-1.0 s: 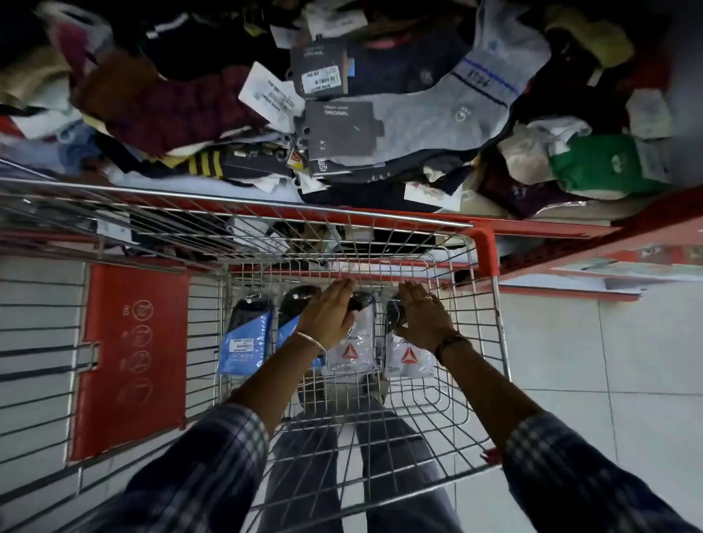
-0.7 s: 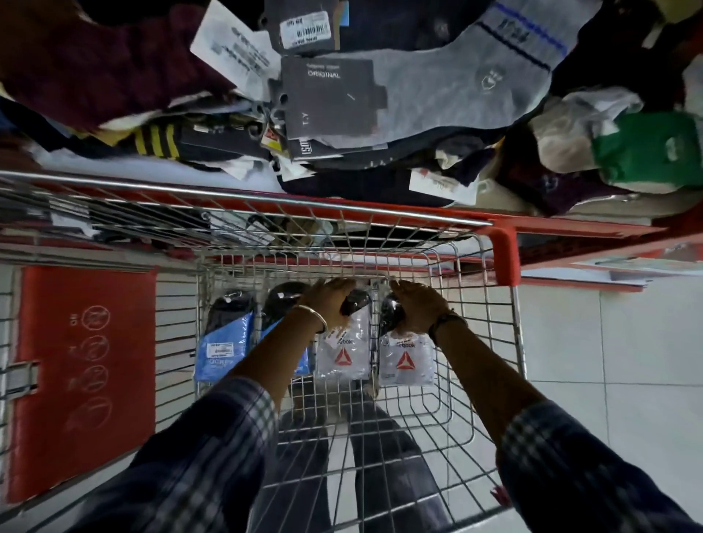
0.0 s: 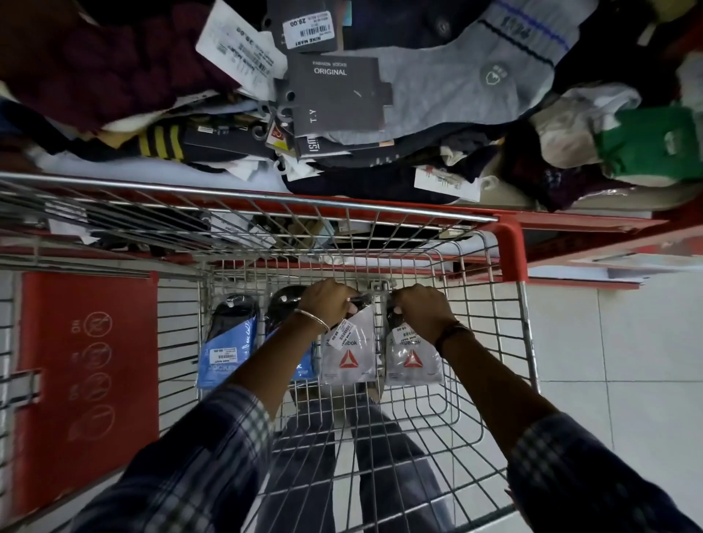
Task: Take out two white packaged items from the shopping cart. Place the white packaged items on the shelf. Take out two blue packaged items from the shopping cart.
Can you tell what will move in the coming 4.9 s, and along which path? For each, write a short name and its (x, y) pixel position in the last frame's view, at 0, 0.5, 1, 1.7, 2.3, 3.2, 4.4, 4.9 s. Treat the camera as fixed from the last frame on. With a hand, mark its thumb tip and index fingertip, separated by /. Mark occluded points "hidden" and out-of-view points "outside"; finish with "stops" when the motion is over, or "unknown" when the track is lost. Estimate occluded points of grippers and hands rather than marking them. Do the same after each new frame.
white Reebok sock pack: (349, 341) (335, 335) hidden hidden hidden hidden hidden hidden
white Reebok sock pack: (413, 342) (428, 332) outside hidden hidden hidden hidden hidden
left hand: (354, 304)/(356, 294) (310, 295)/(348, 251) unknown
right hand: (397, 307)/(392, 301) (443, 287)/(408, 261) unknown

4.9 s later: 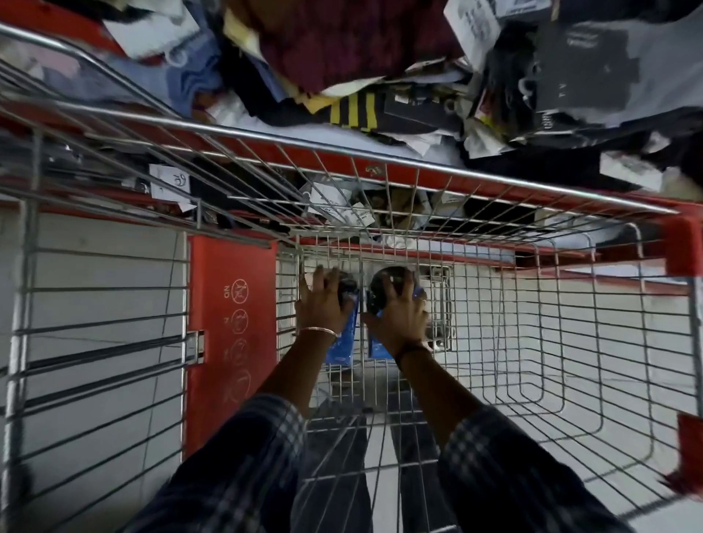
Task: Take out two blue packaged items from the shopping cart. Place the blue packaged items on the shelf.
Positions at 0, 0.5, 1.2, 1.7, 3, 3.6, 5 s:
blue Jockey sock pack: (341, 319) (331, 319) (365, 271) hidden hidden hidden hidden
blue Jockey sock pack: (387, 314) (412, 316) (485, 277) hidden hidden hidden hidden
left hand: (351, 295)/(334, 267) (359, 308)/(342, 275) (404, 280)/(371, 218) unknown
right hand: (365, 317)/(383, 276) (388, 305)/(415, 262) (436, 278)/(511, 205) unknown

